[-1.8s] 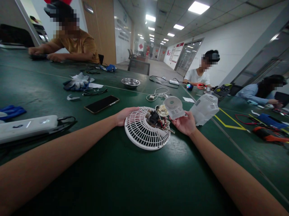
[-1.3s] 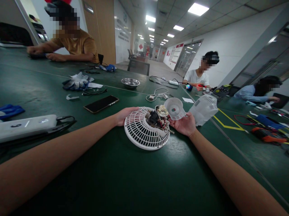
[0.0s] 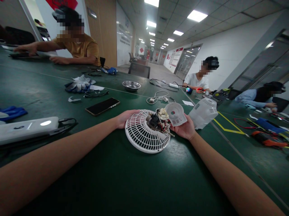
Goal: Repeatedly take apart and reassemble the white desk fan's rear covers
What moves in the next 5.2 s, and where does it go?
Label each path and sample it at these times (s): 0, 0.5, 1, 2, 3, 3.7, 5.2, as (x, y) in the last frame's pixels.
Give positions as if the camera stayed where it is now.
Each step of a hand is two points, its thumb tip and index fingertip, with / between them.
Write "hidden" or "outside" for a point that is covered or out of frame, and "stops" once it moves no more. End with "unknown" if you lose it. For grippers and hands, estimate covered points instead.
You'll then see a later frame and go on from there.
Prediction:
white fan grille with motor: (148, 130) (148, 131) (148, 131) (149, 132) (150, 138) (151, 140) (158, 137)
white vented motor cover: (176, 114) (174, 114) (174, 114) (172, 107) (166, 111) (170, 113) (176, 117)
left hand: (140, 112)/(146, 114) (140, 112)/(146, 114) (140, 112)/(145, 114) (146, 120)/(149, 112) (152, 129)/(154, 115) (157, 132)/(157, 117) (158, 142)/(157, 104)
right hand: (182, 113)/(172, 113) (181, 114)/(172, 113) (181, 114)/(173, 114) (177, 116)/(177, 110) (166, 132)/(172, 114) (164, 132)/(171, 111) (170, 138)/(170, 114)

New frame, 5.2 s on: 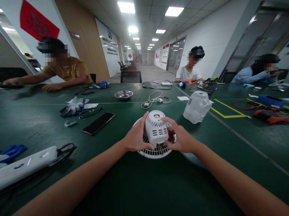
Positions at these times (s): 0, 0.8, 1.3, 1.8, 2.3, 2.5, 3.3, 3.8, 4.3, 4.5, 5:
white fan grille with motor: (154, 144) (154, 145) (152, 134) (158, 120) (153, 126) stops
white vented motor cover: (156, 127) (156, 128) (161, 120) (167, 118) (173, 116) (183, 117) (184, 121) (184, 121) hidden hidden hidden
white vented motor cover: (201, 100) (201, 100) (201, 100) (201, 100) (201, 100) (201, 100) (203, 97) (189, 96) (207, 95) stops
stack of white motor covers: (197, 107) (197, 107) (197, 107) (197, 107) (197, 107) (197, 107) (199, 104) (186, 106) (202, 105) stops
left hand: (155, 148)/(147, 111) (154, 149)/(150, 118) (137, 118)/(138, 117) (139, 119)/(140, 115) (142, 122)/(140, 123) (141, 122)/(140, 122) stops
right hand: (166, 142)/(160, 118) (157, 144)/(158, 119) (164, 133)/(168, 110) (172, 119)/(164, 116) (174, 119)/(177, 110) (179, 122)/(183, 111) (193, 114)/(204, 109) (182, 115)/(192, 110) (197, 113)/(209, 107) (199, 110)/(215, 103) (204, 107)/(216, 100)

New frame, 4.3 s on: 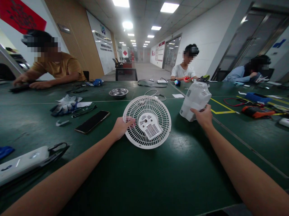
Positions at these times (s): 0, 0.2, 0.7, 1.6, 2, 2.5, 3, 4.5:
white vented motor cover: (200, 92) (200, 92) (201, 92) (201, 92) (201, 92) (200, 91) (167, 113) (160, 111)
left hand: (135, 120)/(134, 121) (135, 120)/(135, 121) (135, 120)/(135, 121) (135, 120)/(135, 121) (135, 120)/(135, 121) (135, 120)/(134, 121) (135, 120)/(135, 121) (120, 109)/(135, 116)
right hand: (191, 109)/(202, 104) (193, 106)/(207, 100) (197, 104)/(208, 97) unknown

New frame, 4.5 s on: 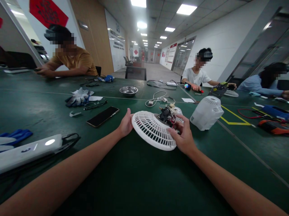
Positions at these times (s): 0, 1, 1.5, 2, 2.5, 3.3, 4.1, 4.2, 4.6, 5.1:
white fan grille with motor: (156, 128) (152, 132) (151, 134) (153, 139) (151, 146) (151, 145) (156, 142) (156, 143) (156, 144) (155, 136)
white vented motor cover: (177, 115) (178, 115) (161, 121) (162, 122) (161, 126) (161, 126) (160, 126) (160, 126) (160, 127) (165, 123)
left hand: (132, 107)/(145, 116) (142, 119)/(145, 118) (143, 118)/(145, 119) (153, 133)/(155, 117) (154, 137)/(156, 125) (154, 138)/(154, 124) (156, 142)/(158, 112) (156, 143)/(157, 113) (153, 147)/(157, 114) (147, 122)/(149, 110)
right hand: (169, 129)/(175, 116) (186, 115)/(182, 112) (163, 132)/(169, 113) (164, 132)/(170, 112) (164, 137)/(167, 114) (163, 137)/(168, 113) (166, 142)/(166, 116) (166, 142)/(166, 117) (165, 144)/(165, 118) (174, 132)/(172, 114)

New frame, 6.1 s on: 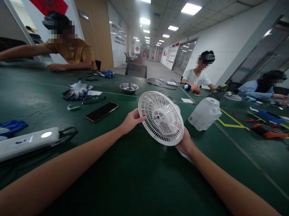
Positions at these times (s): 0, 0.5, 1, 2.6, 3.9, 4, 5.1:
white vented motor cover: (173, 115) (169, 121) (184, 115) (187, 120) hidden hidden hidden
white vented motor cover: (212, 106) (212, 106) (212, 106) (225, 97) (218, 101) (219, 101) (178, 113)
stack of white motor covers: (205, 114) (205, 114) (205, 114) (215, 104) (209, 110) (209, 110) (206, 114)
left hand: (145, 116)/(145, 110) (148, 119)/(147, 118) (147, 119)/(146, 119) stops
right hand: (175, 121)/(170, 116) (172, 123)/(163, 124) (180, 121)/(188, 109) (202, 113)/(218, 111) (207, 114)/(221, 111) (210, 113)/(225, 109) (177, 121)/(185, 116)

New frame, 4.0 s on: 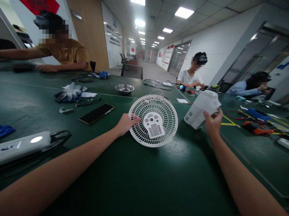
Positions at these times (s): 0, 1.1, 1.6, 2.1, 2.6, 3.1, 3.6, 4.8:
white fan grille with motor: (153, 121) (154, 121) (154, 122) (155, 123) (154, 129) (150, 131) (150, 131) (150, 137)
white vented motor cover: (211, 100) (173, 113) (170, 114) (170, 113) (170, 113) (170, 113) (172, 113) (158, 119)
left hand: (141, 119)/(141, 119) (141, 119)/(141, 119) (141, 118)/(140, 119) (142, 117)/(141, 119) (130, 106)/(140, 114) (139, 116)/(141, 117) (139, 116)/(141, 117) (149, 127)/(150, 111)
right hand: (203, 113)/(217, 109) (173, 121)/(181, 116) (171, 120)/(168, 120) (166, 126)/(157, 126) (164, 129)/(173, 114) (172, 121)/(174, 113) (172, 120)/(180, 111) (163, 130)/(168, 111)

